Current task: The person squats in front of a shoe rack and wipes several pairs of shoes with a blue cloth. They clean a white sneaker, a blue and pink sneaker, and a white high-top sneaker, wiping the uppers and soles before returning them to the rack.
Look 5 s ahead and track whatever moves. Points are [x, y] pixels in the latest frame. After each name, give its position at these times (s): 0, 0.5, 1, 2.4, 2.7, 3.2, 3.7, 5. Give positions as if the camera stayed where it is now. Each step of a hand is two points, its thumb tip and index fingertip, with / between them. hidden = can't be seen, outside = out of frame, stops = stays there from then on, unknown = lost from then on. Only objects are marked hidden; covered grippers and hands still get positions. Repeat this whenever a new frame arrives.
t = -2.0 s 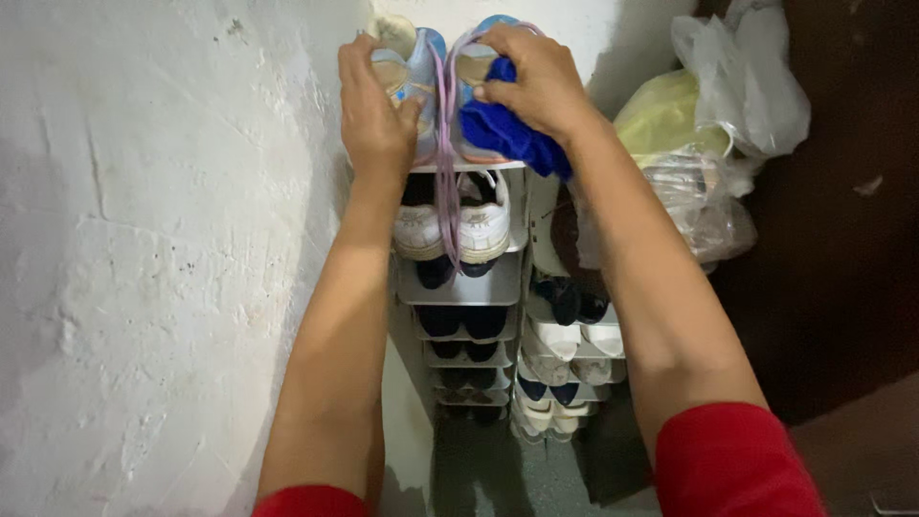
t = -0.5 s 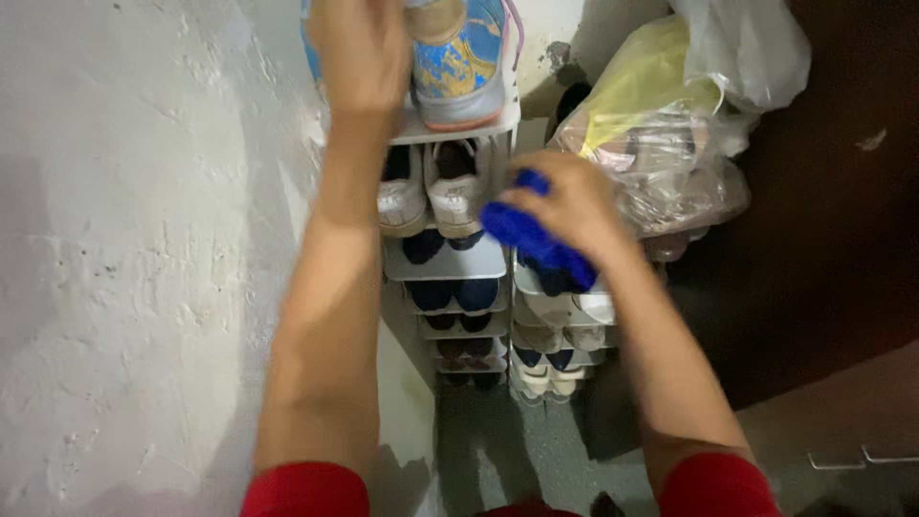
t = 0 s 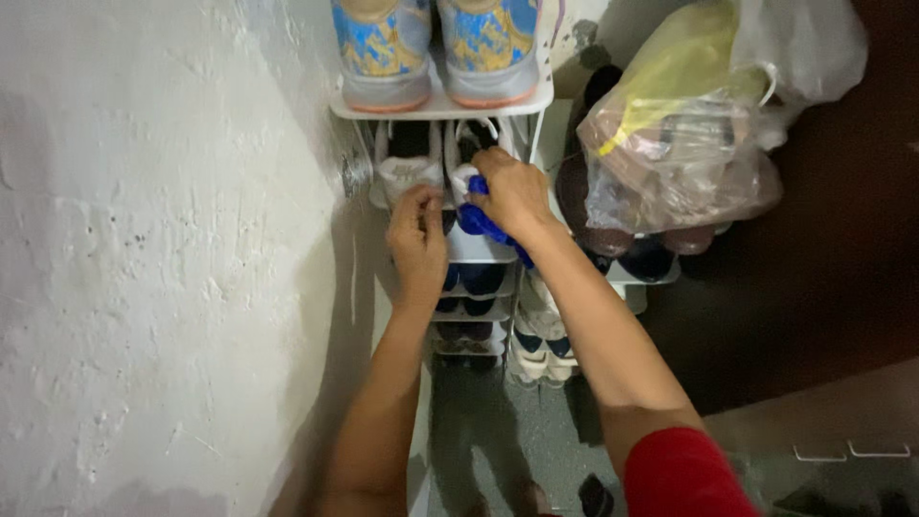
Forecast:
blue cloth: [481, 218] [549, 324] [599, 417] [494, 254] [475, 187] [450, 177] [432, 170] [415, 212]
white sneaker: [408, 161] [427, 155] [426, 176] [472, 411] [439, 367] [399, 306] [398, 304] [404, 323]
white sneaker: [471, 158] [518, 236] [534, 321] [517, 352] [477, 306] [448, 263] [452, 268] [451, 284]
left hand: [432, 202]/[433, 194] [433, 189]/[410, 151] [443, 183]/[424, 162] [510, 374]/[500, 357] [479, 330]/[469, 322] [447, 291]/[443, 289] [455, 295]/[446, 301] [449, 304]/[440, 299]
right hand: [467, 200]/[474, 171] [532, 306]/[542, 275] [579, 398]/[585, 358] [491, 215]/[494, 201] [468, 141]/[474, 122] [447, 146]/[443, 129] [465, 132]/[467, 112] [451, 210]/[426, 192]

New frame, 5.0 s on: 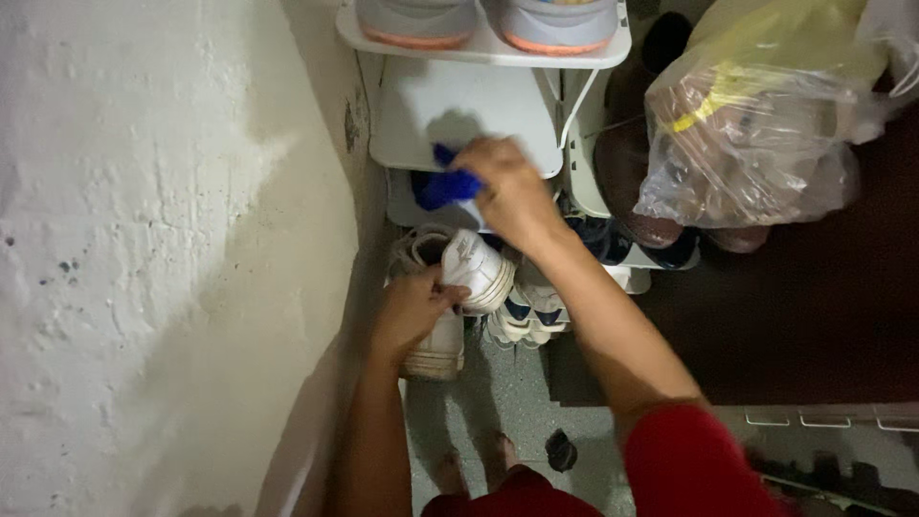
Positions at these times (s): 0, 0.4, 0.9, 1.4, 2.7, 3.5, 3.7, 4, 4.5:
blue cloth: [449, 182] [443, 148] [544, 169] [527, 184] [539, 188] [562, 358] [612, 320] [553, 361] [650, 338]
white sneaker: [431, 319] [444, 337] [449, 339] [453, 339] [478, 352] [530, 361] [552, 369] [553, 377] [592, 382]
white sneaker: [475, 270] [485, 291] [501, 294] [508, 300] [561, 153] [582, 172] stops
left hand: [468, 290]/[456, 279] [476, 309]/[464, 303] [483, 314]/[465, 307] [488, 318]/[473, 306] [468, 301]/[467, 312] [480, 320]/[484, 333] [475, 331]/[483, 342] [489, 341]/[498, 355] [523, 435]/[498, 416]
right hand: [491, 188]/[467, 162] [445, 185]/[429, 171] [537, 205]/[531, 198] [550, 198]/[533, 184] [528, 195]/[551, 158] [564, 365]/[566, 337] [613, 336]/[617, 315] [581, 376]/[569, 359] [663, 323]/[669, 302]

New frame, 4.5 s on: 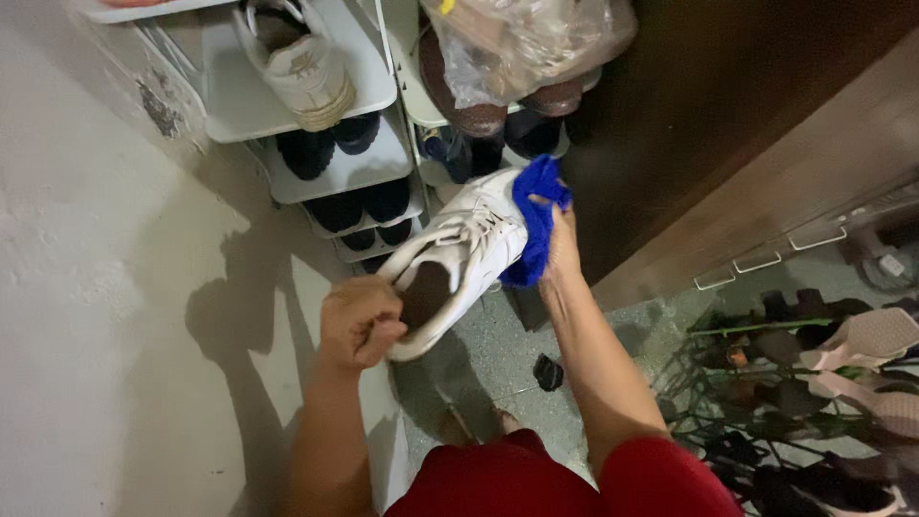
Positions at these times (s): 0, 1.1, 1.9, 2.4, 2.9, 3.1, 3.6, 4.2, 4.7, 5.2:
blue cloth: [537, 215] [527, 173] [546, 197] [555, 180] [569, 176] [624, 213] [494, 188] [543, 179] [660, 198] [604, 215]
white sneaker: [457, 258] [462, 235] [448, 258] [448, 263] [453, 246] [457, 244] [451, 236] [467, 221] [497, 199] [510, 207]
left hand: [403, 322]/[394, 321] [395, 239]/[445, 211] [488, 301]/[488, 280] [488, 291]/[486, 271] [476, 279]/[477, 260] [487, 274]/[485, 250] [483, 271]/[483, 236] [434, 234]/[468, 203] [416, 217]/[447, 195] [440, 228]/[475, 208]
right hand: [539, 197]/[545, 178] [474, 237]/[480, 203] [524, 223]/[538, 182] [535, 210]/[534, 189] [583, 203]/[577, 172] [637, 191]/[654, 167] [492, 237]/[485, 214] [533, 198]/[552, 150] [665, 196]/[684, 162] [560, 243]/[585, 212]

